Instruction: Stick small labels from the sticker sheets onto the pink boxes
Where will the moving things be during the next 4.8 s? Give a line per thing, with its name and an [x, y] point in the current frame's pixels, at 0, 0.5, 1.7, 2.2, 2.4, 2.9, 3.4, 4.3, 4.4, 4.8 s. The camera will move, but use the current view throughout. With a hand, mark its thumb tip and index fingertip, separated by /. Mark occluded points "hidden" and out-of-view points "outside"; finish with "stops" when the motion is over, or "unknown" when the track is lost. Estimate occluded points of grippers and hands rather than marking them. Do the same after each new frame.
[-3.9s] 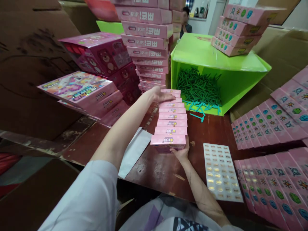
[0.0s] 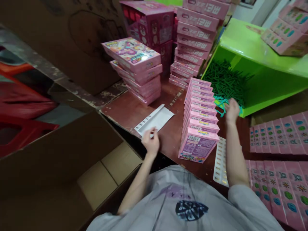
folded white sticker sheet: [154, 121] [147, 122] [193, 172] [194, 164] [201, 165] [201, 164] [203, 162] [204, 160] [204, 160] [202, 163]
left hand: [157, 130]/[153, 124] [136, 130]/[132, 130] [182, 150]/[181, 151] [189, 147]/[189, 148] [188, 144]/[188, 145] [190, 144]/[189, 145] [193, 142]/[192, 143] [186, 138]/[185, 143] [186, 138]/[185, 143] [188, 138]/[186, 148]
right hand: [237, 99]/[235, 97] [188, 130]/[184, 124] [204, 136]/[206, 135] [200, 150]/[200, 153] [208, 138]/[207, 142] [204, 128]/[206, 116] [198, 143]/[197, 142] [205, 116]/[207, 115] [205, 116]/[207, 109] [195, 147]/[192, 143]

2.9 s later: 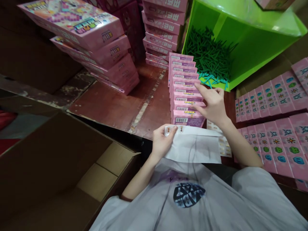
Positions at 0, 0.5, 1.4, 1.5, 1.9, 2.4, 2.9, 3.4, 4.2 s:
folded white sticker sheet: [192, 144] [194, 141] [194, 140] [194, 140] [192, 143] [192, 141] [189, 145] [189, 146] [179, 146]
left hand: [177, 127]/[177, 129] [179, 124]/[180, 125] [172, 122]/[172, 128] [172, 122]/[172, 128] [173, 121]/[174, 132] [167, 121]/[163, 136] [166, 123]/[163, 137] [169, 121]/[170, 134] [151, 122]/[162, 129]
right hand: [189, 108]/[189, 95] [185, 125]/[184, 124] [190, 96]/[192, 94] [189, 96]/[190, 88] [180, 129]/[177, 125] [186, 106]/[187, 109] [188, 88]/[189, 80] [171, 128]/[170, 132] [187, 80]/[190, 72]

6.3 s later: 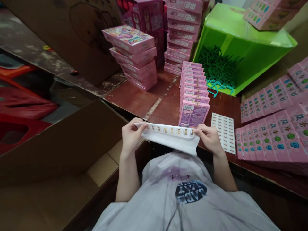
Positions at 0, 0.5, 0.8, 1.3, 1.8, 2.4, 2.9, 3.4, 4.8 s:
folded white sticker sheet: [169, 137] [176, 127] [178, 120] [177, 110] [170, 109] [171, 101] [169, 102] [166, 101] [172, 92]
left hand: [148, 123]/[147, 124] [159, 117]/[155, 114] [158, 108]/[157, 111] [159, 99]/[156, 103] [153, 97]/[151, 102] [152, 93]/[151, 98] [151, 93]/[150, 97] [149, 92]/[148, 97] [152, 85]/[151, 89]
right hand: [193, 130]/[194, 136] [200, 118]/[200, 120] [203, 112]/[202, 113] [202, 100]/[201, 102] [195, 74]/[196, 72] [188, 91]/[187, 91] [192, 64]/[192, 65] unknown

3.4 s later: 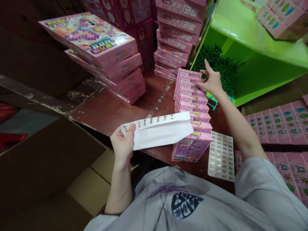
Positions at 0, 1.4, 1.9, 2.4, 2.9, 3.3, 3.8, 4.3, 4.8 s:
folded white sticker sheet: [159, 130] [167, 133] [170, 146] [175, 156] [174, 150] [175, 152] [176, 153] [175, 149] [174, 149]
left hand: [134, 124]/[134, 127] [138, 122]/[137, 123] [137, 131]/[137, 132] [145, 142]/[144, 141] [142, 135]/[142, 134] [143, 136]/[143, 135] [146, 137]/[145, 137] [146, 135]/[145, 135] [146, 133]/[145, 133]

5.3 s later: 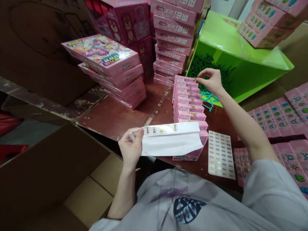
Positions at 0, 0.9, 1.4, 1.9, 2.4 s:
folded white sticker sheet: [169, 139] [163, 136] [167, 142] [150, 126] [152, 126]
left hand: [142, 129]/[141, 131] [134, 128]/[133, 130] [137, 134]/[137, 135] [135, 128]/[134, 128] [135, 127]/[133, 128]
right hand: [194, 80]/[196, 79] [175, 98]/[174, 98] [174, 129]/[172, 132] [186, 73]/[191, 74] [185, 76]/[185, 67]

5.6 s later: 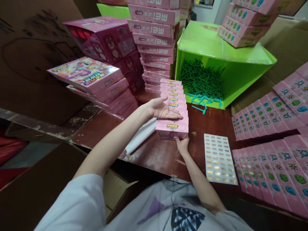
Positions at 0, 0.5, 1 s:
left hand: [171, 101]/[181, 111] [166, 81]/[176, 88] [170, 85]/[172, 80]

